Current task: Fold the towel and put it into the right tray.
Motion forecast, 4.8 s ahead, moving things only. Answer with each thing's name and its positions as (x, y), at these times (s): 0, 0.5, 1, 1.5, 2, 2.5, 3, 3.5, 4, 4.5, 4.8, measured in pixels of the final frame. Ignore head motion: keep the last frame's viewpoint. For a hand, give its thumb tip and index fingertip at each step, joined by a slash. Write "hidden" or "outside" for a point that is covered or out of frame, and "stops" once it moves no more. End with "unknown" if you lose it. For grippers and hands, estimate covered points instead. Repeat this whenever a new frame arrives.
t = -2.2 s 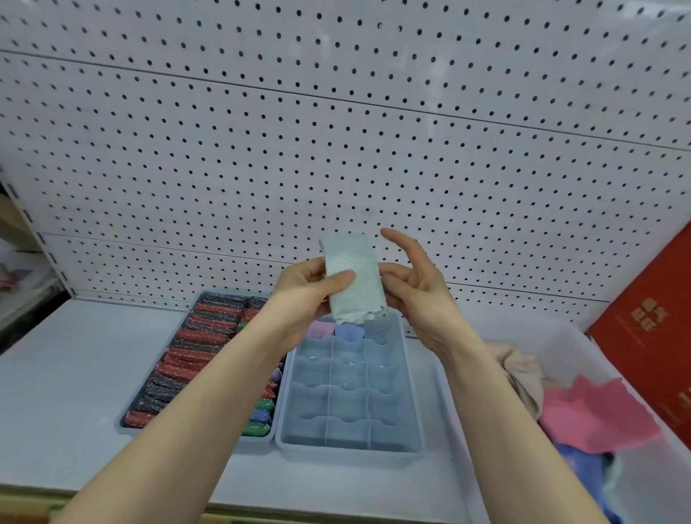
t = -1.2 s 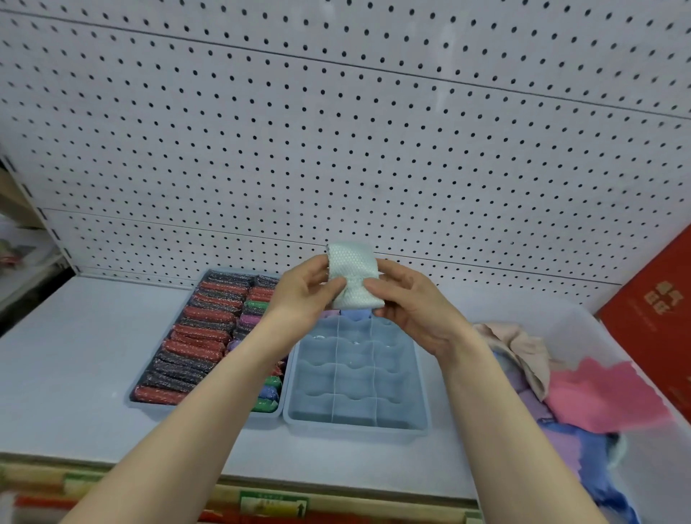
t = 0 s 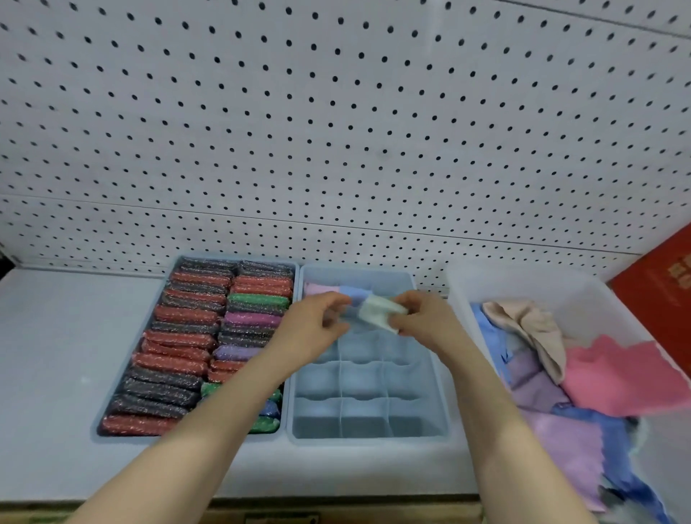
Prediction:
mint green towel: (380, 312) (381, 291) (361, 291) (376, 301) stops
beige towel: (533, 330) (533, 330) (533, 330) (533, 330) (506, 301) (562, 296) (476, 258) (455, 244) (418, 293) (384, 260) (389, 301)
left hand: (347, 325)/(352, 301) (327, 331)/(346, 303) (315, 320)/(332, 302) (346, 303)/(352, 286) (442, 297)/(449, 277) (562, 252)/(536, 264) (457, 165)/(463, 163) (350, 171)/(351, 170) (421, 208)/(422, 201) (297, 173)/(302, 196) (275, 197)/(290, 205)
right hand: (395, 323)/(389, 314) (407, 298)/(393, 286) (392, 325)/(378, 312) (488, 279)/(476, 271) (506, 293)/(512, 305) (597, 215)/(605, 241) (578, 183)/(581, 189) (540, 149)/(521, 172) (423, 229)/(435, 244) (477, 197)/(475, 204) (448, 286)/(427, 294)

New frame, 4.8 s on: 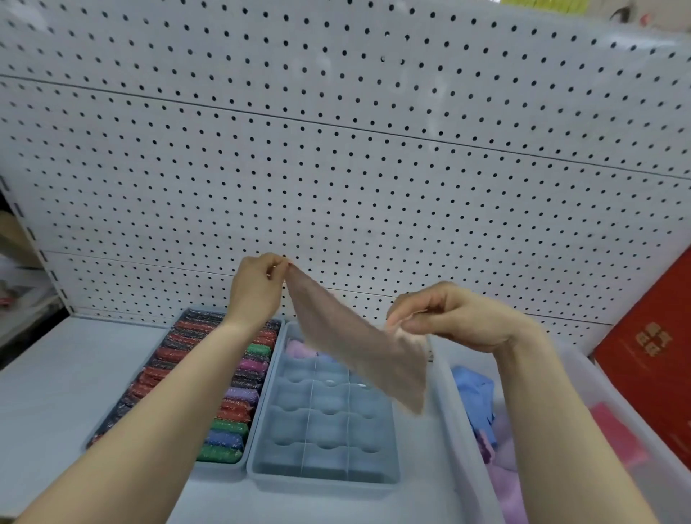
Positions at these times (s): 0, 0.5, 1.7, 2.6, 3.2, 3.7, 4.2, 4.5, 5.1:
beige towel: (362, 340) (347, 324) (352, 323) (356, 322) (343, 311) (345, 293) (360, 317) (359, 293) (340, 283)
left hand: (282, 261)/(293, 267) (358, 271)/(362, 266) (329, 261)/(332, 259) (317, 255)/(327, 255) (362, 260)/(368, 246) (331, 236)/(340, 226) (344, 302)/(351, 286) (332, 269)/(356, 266) (334, 287)/(333, 276)
right hand: (404, 328)/(385, 331) (353, 283)/(364, 259) (384, 262)/(399, 284) (390, 264)/(395, 266) (370, 239)/(360, 253) (356, 299)/(347, 291) (371, 297)/(361, 287) (385, 267)/(370, 247) (368, 275)/(364, 243)

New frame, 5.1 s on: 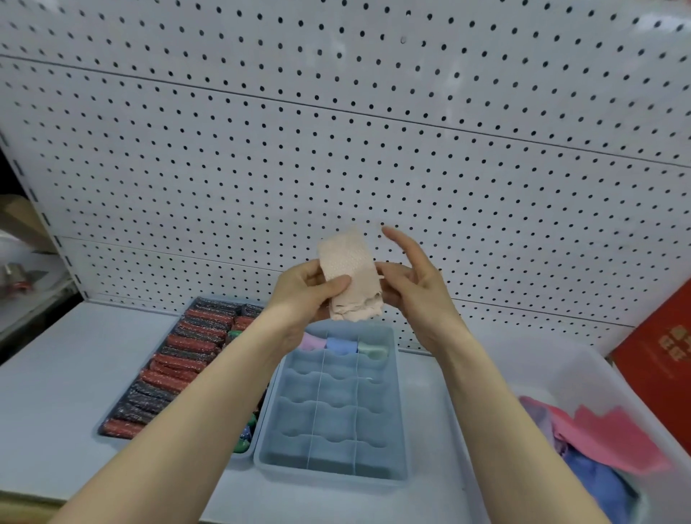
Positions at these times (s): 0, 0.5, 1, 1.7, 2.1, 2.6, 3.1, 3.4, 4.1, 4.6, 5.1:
beige towel: (351, 277) (355, 278) (352, 313) (320, 357) (311, 371) (305, 354) (300, 361) (308, 363) stops
blue towel: (483, 387) (483, 387) (483, 387) (483, 387) (483, 387) (483, 387) (483, 387) (483, 387) (478, 396) (507, 331) (422, 339)
left hand: (346, 281)/(344, 269) (348, 298)/(356, 274) (340, 314)/(341, 291) (312, 359)/(315, 339) (297, 373)/(303, 351) (284, 371)/(287, 351) (282, 367)/(288, 351) (281, 366)/(292, 358) (468, 358)/(469, 323) (473, 299)/(480, 307) (402, 294)/(422, 279)
right hand: (381, 269)/(378, 236) (369, 286)/(368, 290) (363, 313)/(359, 301) (340, 351)/(331, 348) (315, 381)/(314, 372) (311, 361)/(309, 353) (307, 359)/(308, 357) (352, 345)/(348, 339) (489, 389)/(496, 393) (545, 311)/(555, 287) (430, 294)/(429, 274)

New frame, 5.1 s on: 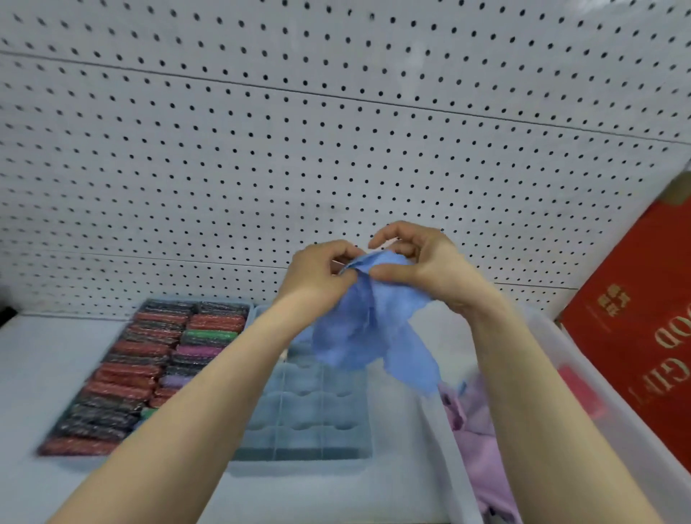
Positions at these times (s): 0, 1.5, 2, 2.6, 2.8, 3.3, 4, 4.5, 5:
blue towel: (373, 319) (312, 304) (330, 311) (307, 293) (302, 293) (299, 288) (316, 319) (298, 288) (300, 281)
left hand: (350, 275)/(368, 258) (310, 283)/(338, 253) (278, 259)/(280, 254) (295, 233)/(309, 228) (311, 235)/(324, 223) (291, 229)/(295, 209) (297, 299)/(298, 289) (268, 255)/(289, 252) (290, 283)/(296, 276)
right hand: (375, 273)/(372, 253) (326, 252)/(311, 248) (349, 245)/(342, 240) (338, 237)/(343, 246) (320, 223)/(318, 236) (315, 296)/(309, 280) (323, 294)/(320, 283) (320, 270)/(302, 265) (326, 276)/(319, 236)

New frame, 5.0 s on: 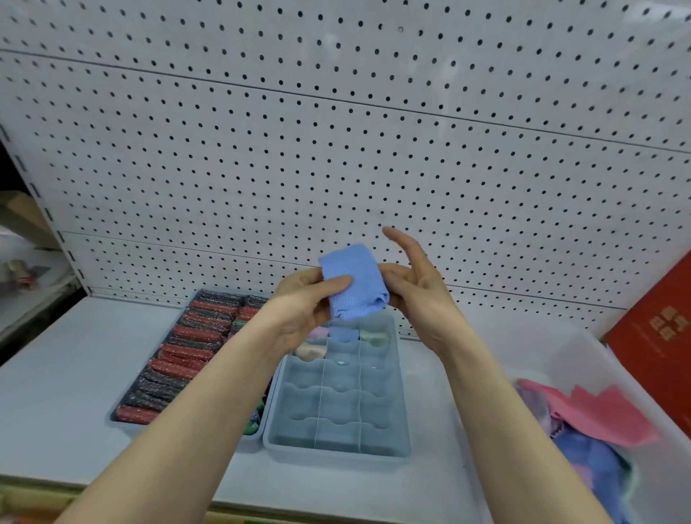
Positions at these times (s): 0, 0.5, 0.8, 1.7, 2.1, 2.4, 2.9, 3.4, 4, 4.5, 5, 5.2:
blue towel: (354, 281) (365, 299) (359, 313) (349, 320) (343, 349) (356, 339) (342, 358) (337, 359) stops
lilac towel: (537, 408) (537, 408) (537, 408) (537, 408) (537, 408) (537, 408) (537, 408) (537, 408) (520, 418) (511, 380) (498, 314) (466, 281)
left hand: (349, 281)/(352, 275) (347, 258)/(356, 273) (342, 285)/(349, 279) (324, 309)/(337, 298) (329, 345)/(334, 323) (304, 342)/(312, 322) (304, 366)/(311, 355) (305, 358)/(307, 357) (457, 359)/(463, 348) (488, 352)/(490, 316) (493, 266)/(482, 265) (441, 232)/(438, 233)
right hand: (382, 277)/(378, 239) (370, 272)/(367, 270) (371, 292)/(363, 282) (365, 319)/(350, 303) (346, 347)/(339, 347) (364, 346)/(359, 335) (345, 354)/(341, 348) (350, 351)/(348, 345) (547, 397)/(551, 409) (521, 355)/(526, 355) (520, 298)/(532, 302) (516, 280)/(538, 290)

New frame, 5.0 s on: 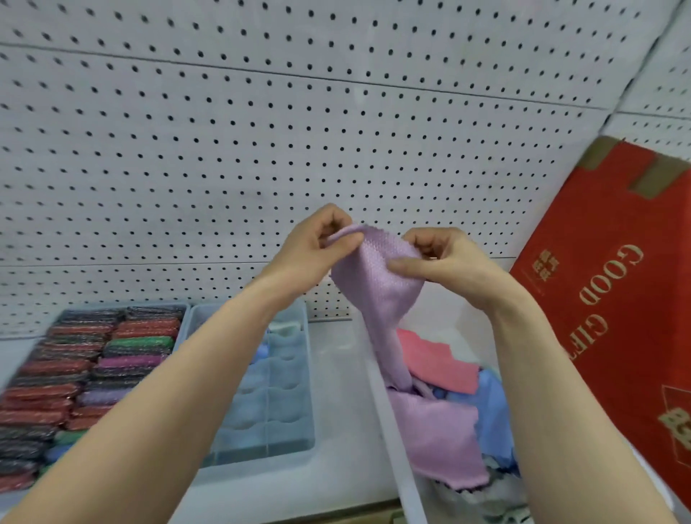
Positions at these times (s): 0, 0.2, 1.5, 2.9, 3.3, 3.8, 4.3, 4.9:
lilac towel: (377, 286) (342, 257) (246, 313) (230, 285) (245, 283) (245, 267) (229, 271) (215, 259)
left hand: (360, 238)/(350, 239) (304, 208)/(297, 210) (212, 229)/(217, 198) (200, 221)/(210, 204) (221, 245)/(231, 251) (204, 260)/(215, 250) (167, 226)/(187, 207) (208, 270)/(202, 245)
right hand: (393, 267)/(403, 269) (387, 249)/(409, 256) (243, 253)/(251, 252) (266, 211)/(258, 213) (240, 267)/(242, 276) (264, 256)/(233, 253) (237, 266)/(230, 257) (232, 291)/(228, 274)

